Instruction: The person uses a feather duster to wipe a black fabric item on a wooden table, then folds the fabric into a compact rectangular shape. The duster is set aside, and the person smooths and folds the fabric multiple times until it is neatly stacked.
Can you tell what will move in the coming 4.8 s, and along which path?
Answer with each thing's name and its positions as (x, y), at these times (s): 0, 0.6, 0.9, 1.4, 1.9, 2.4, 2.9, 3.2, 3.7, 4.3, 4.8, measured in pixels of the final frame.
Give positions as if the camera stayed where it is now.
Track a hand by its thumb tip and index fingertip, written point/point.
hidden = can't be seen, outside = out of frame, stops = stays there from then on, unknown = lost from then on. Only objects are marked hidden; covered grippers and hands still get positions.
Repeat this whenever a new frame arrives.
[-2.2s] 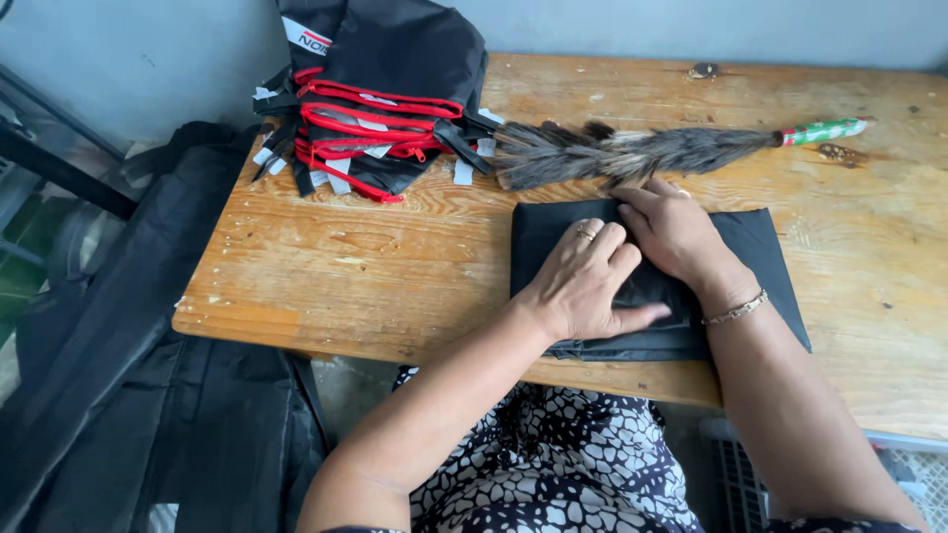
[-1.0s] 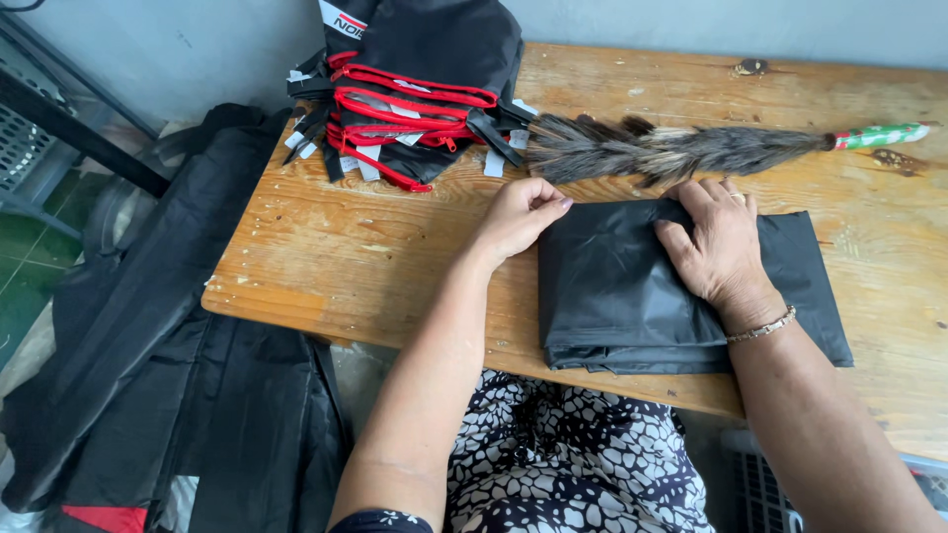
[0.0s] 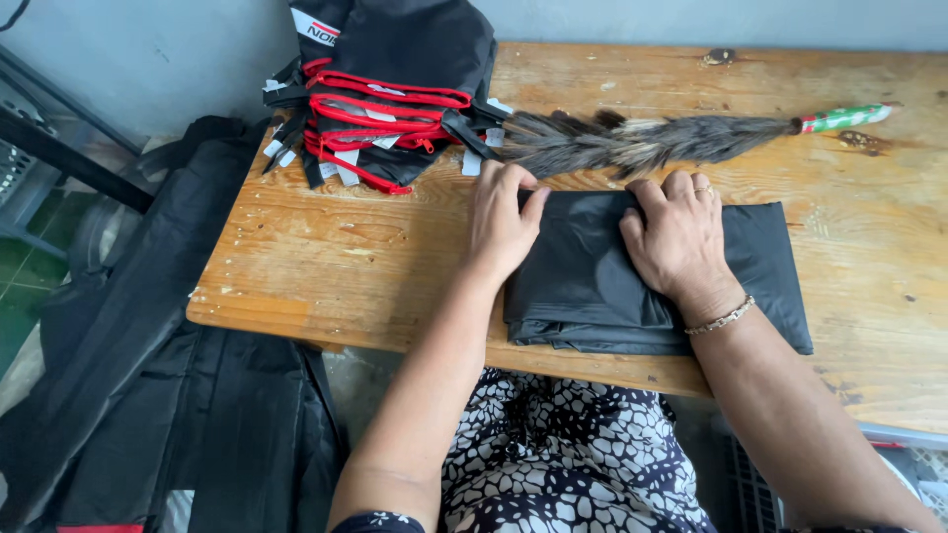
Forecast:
left hand: (545, 191)/(531, 186) (621, 275)/(588, 211) (636, 287)/(589, 211) (646, 280)/(640, 217) (641, 277)/(642, 221) (676, 273)/(659, 201) (652, 270)/(654, 213) (642, 271)/(644, 213) (634, 268)/(641, 207) (626, 265)/(633, 206) (625, 269)/(618, 199)
right hand: (628, 217)/(634, 192) (633, 213)/(632, 193) (626, 218)/(628, 192) (639, 221)/(643, 184) (734, 211)/(782, 181) (713, 229)/(769, 231) (715, 227)/(776, 216) (715, 226)/(770, 217) (738, 228)/(775, 191) (742, 236)/(748, 215) (764, 197)/(753, 179)

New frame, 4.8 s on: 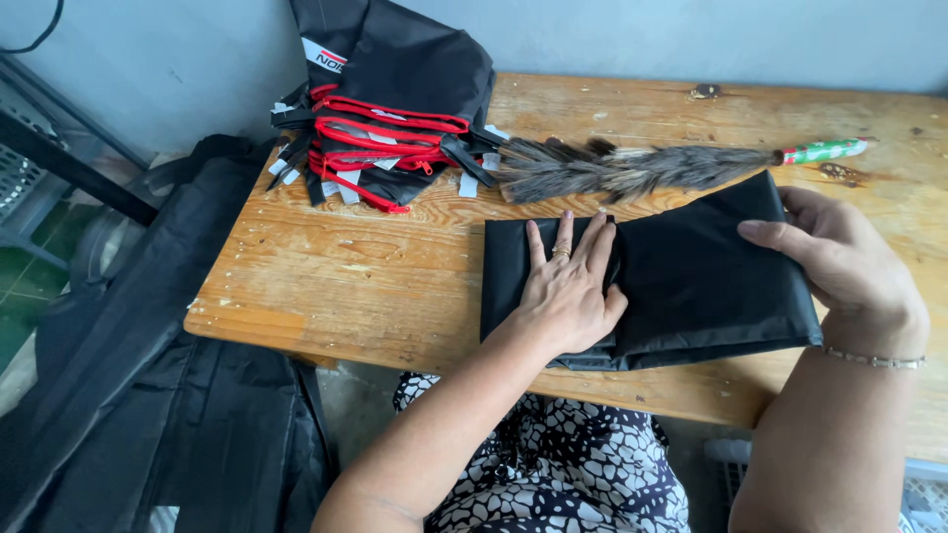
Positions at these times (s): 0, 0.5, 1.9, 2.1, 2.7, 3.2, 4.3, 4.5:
folded black fabric sheet: (643, 281) (620, 278) (606, 262) (614, 259) (627, 249) (630, 254) (613, 231) (602, 239)
left hand: (616, 289)/(610, 222) (649, 303)/(631, 227) (590, 285)/(507, 252) (587, 273)/(505, 237) (593, 254)/(553, 267) (597, 217)/(539, 230) (537, 219)/(517, 204) (579, 206)/(512, 187)
right hand: (747, 223)/(737, 206) (694, 209)/(682, 173) (627, 191)/(649, 212) (645, 185)/(660, 210) (676, 192)/(698, 210) (679, 193)/(713, 187) (655, 277)/(671, 208) (664, 277)/(669, 231)

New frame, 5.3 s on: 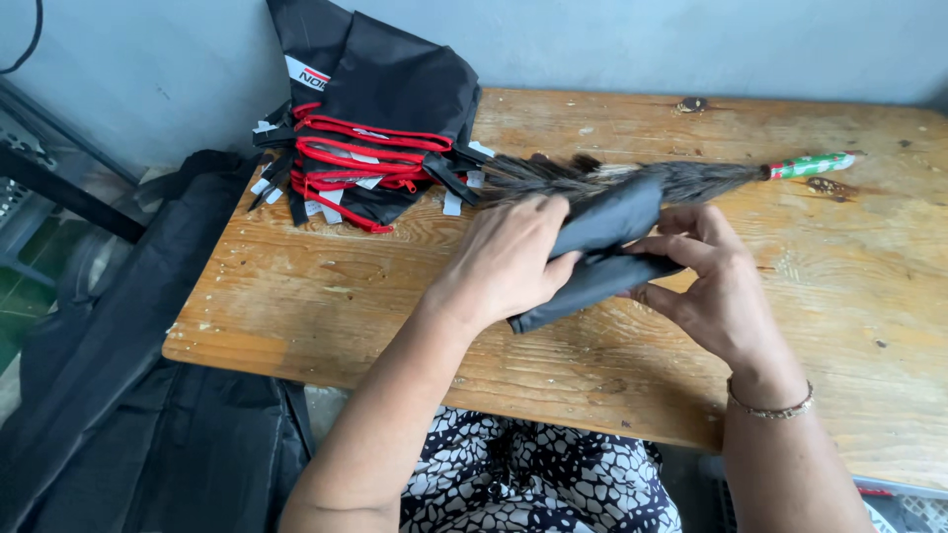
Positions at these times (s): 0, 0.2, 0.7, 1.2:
folded black fabric sheet: (581, 255) (572, 267) (579, 266) (592, 291)
left hand: (575, 254)/(553, 234) (548, 267)/(550, 215) (554, 252)/(558, 216) (517, 255)/(461, 229)
right hand: (625, 290)/(629, 247) (610, 302)/(619, 258) (634, 323)/(640, 275) (713, 264)/(703, 231)

